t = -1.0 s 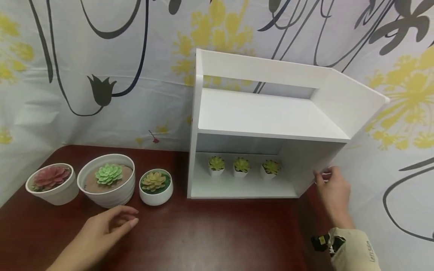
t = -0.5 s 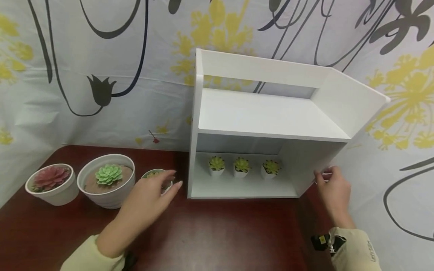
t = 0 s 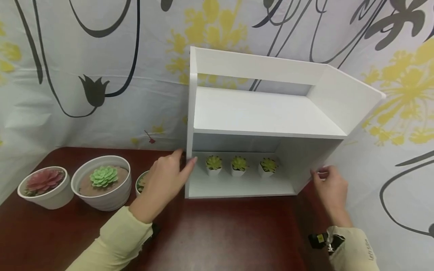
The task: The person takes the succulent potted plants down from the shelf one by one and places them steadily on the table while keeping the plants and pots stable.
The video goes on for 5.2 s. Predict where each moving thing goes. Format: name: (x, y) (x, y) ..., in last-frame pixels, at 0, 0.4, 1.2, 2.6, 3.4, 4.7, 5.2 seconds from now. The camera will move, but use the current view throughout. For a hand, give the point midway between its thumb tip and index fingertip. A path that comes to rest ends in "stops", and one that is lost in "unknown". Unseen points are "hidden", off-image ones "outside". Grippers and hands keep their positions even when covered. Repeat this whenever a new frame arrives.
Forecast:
small green succulent in white pot: (267, 167) (267, 167) (267, 167) (265, 169) (228, 192) (189, 207) (189, 206)
left hand: (193, 158) (196, 157) (195, 156) (195, 135) stops
right hand: (320, 172) (307, 184) (280, 177) (268, 173) (232, 195) (197, 217) (213, 208)

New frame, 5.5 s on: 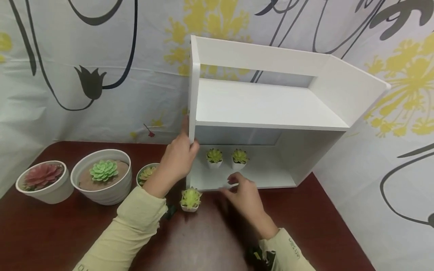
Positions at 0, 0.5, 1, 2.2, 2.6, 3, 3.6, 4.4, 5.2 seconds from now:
small green succulent in white pot: (239, 159) (239, 159) (240, 159) (230, 182) (222, 196) (217, 199) stops
right hand: (227, 185) (247, 166) (243, 159) (230, 180) (223, 195) (220, 200) (225, 199) (226, 170) (219, 160)

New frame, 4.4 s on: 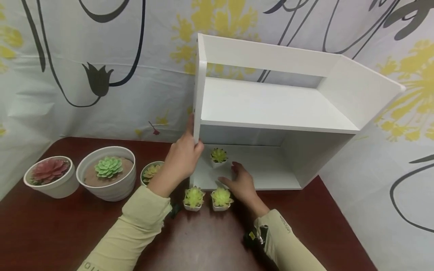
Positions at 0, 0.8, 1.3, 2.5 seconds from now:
small green succulent in white pot: (218, 157) (219, 157) (220, 157) (246, 180)
right hand: (230, 170) (223, 160) (222, 158) (249, 185)

